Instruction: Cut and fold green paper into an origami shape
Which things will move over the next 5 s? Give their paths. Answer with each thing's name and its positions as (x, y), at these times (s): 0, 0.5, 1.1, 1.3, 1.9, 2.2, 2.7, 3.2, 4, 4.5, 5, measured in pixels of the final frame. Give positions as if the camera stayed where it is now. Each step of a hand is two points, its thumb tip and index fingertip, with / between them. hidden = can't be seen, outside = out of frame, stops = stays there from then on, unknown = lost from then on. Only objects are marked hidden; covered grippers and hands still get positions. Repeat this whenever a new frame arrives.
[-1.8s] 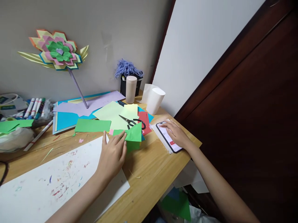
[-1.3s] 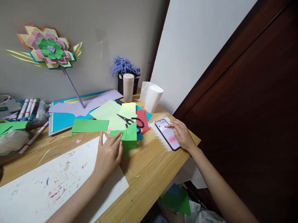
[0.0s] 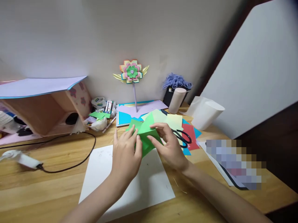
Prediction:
creased green origami paper: (146, 134) (129, 129) (127, 128) (125, 125) (116, 131) (119, 134) (123, 134) (125, 135) (127, 125) (156, 156) (163, 161)
left hand: (139, 138)/(142, 133) (121, 133)/(131, 126) (123, 134)/(133, 125) (121, 132)/(130, 123) (106, 120)/(108, 113) (112, 121)/(116, 117) (119, 125)/(125, 121) (127, 134)/(125, 121) (104, 119)/(117, 129) (148, 140)/(149, 134) (156, 148)/(152, 139)
right hand: (150, 137)/(152, 128) (134, 125)/(135, 125) (135, 129)/(134, 127) (138, 126)/(134, 119) (123, 139)/(126, 127) (128, 133)/(125, 127) (129, 130)/(129, 128) (131, 127)/(131, 126) (143, 117)/(143, 116) (218, 143)/(213, 139) (258, 160)/(231, 150)

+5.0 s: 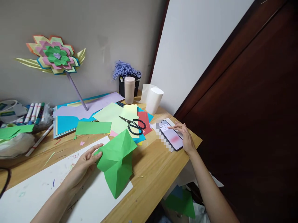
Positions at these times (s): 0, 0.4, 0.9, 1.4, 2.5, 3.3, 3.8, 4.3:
creased green origami paper: (117, 161) (117, 161) (118, 161) (113, 161) (94, 165) (93, 164) (94, 168) (95, 167)
left hand: (105, 153)/(104, 142) (105, 154)/(105, 142) (105, 154)/(106, 142) (98, 150)/(101, 142) (82, 155)/(93, 148) (85, 156)/(97, 154) (90, 161)/(99, 157) (87, 156)/(99, 154)
right hand: (183, 129)/(170, 127) (180, 130)/(168, 129) (188, 129)/(178, 130) (171, 128)/(167, 127) (103, 156)/(108, 149) (102, 160)/(107, 155) (102, 161)/(107, 156) (102, 158)/(110, 153)

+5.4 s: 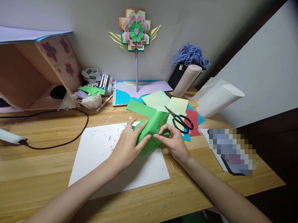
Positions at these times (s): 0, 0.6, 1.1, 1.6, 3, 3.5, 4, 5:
creased green origami paper: (151, 131) (153, 132) (156, 134) (157, 132) (156, 131) (148, 125) (147, 123) (137, 141)
left hand: (150, 137)/(148, 122) (149, 138)/(149, 123) (146, 136)/(148, 122) (148, 136)/(149, 120) (147, 135)/(147, 119) (140, 128)/(136, 111) (144, 134)/(139, 114) (141, 132)/(143, 128)
right hand: (155, 135)/(160, 135) (154, 137)/(159, 138) (209, 136)/(207, 128) (241, 153)/(231, 143) (231, 146)/(225, 137) (165, 123)/(160, 117) (149, 134)/(146, 123) (154, 133)/(160, 116)

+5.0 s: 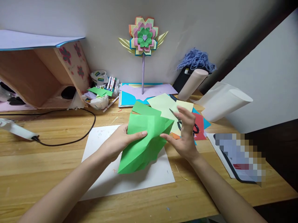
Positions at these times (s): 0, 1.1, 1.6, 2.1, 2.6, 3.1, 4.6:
creased green origami paper: (144, 141) (147, 138) (150, 139) (155, 144) (154, 138) (155, 144) (150, 153)
left hand: (149, 133)/(149, 129) (149, 143)/(150, 134) (147, 141)/(149, 142) (148, 141)/(150, 142) (144, 137)/(147, 139) (148, 138)/(149, 141) (143, 140)/(150, 147)
right hand: (160, 134)/(167, 118) (157, 141)/(150, 141) (157, 139)/(153, 137) (157, 140)/(154, 141) (161, 130)/(155, 126) (161, 137)/(156, 131) (155, 146)/(155, 148)

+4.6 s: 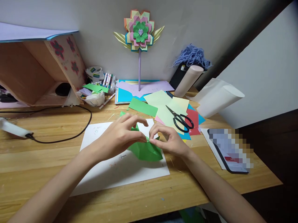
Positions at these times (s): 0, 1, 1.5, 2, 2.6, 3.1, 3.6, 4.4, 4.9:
creased green origami paper: (145, 147) (136, 134) (135, 138) (139, 143) (148, 143) (150, 156) (148, 156) (143, 140) (142, 131)
left hand: (138, 135)/(145, 141) (135, 124)/(139, 125) (140, 132)/(143, 128) (144, 137)/(148, 130) (147, 137)/(150, 132) (140, 141)/(144, 142) (148, 146)/(146, 145) (140, 131)/(142, 133) (136, 121)/(135, 112)
right hand: (150, 141)/(151, 142) (154, 140)/(154, 141) (153, 143)/(150, 143) (151, 148)/(157, 140) (151, 141)/(157, 137) (148, 145)/(152, 143) (150, 142)/(154, 140) (152, 134)/(150, 133) (158, 127)/(157, 126)

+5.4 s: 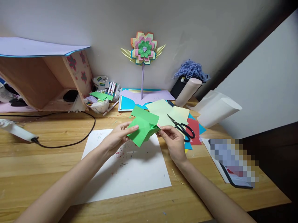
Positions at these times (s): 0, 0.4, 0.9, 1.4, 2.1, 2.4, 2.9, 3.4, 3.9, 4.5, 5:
creased green origami paper: (142, 130) (139, 132) (141, 133) (142, 137) (146, 145) (148, 149) (150, 153) (141, 149) (141, 139) (145, 136) (147, 132)
left hand: (139, 126)/(143, 124) (143, 130)/(137, 116) (150, 141)/(145, 130) (144, 140)/(146, 140) (147, 141)/(147, 137) (149, 141)/(148, 140) (152, 148)/(146, 146) (145, 138)/(143, 142) (140, 130)/(141, 136) (148, 141)/(146, 139) (144, 136)/(142, 136)
right hand: (160, 132)/(160, 131) (156, 135)/(155, 135) (155, 138)/(155, 139) (156, 140)/(155, 139) (156, 142)/(156, 141) (155, 138)/(154, 140) (152, 137)/(154, 142) (148, 144)/(151, 149) (147, 142)/(153, 148) (150, 136)/(154, 142) (151, 134)/(150, 137)

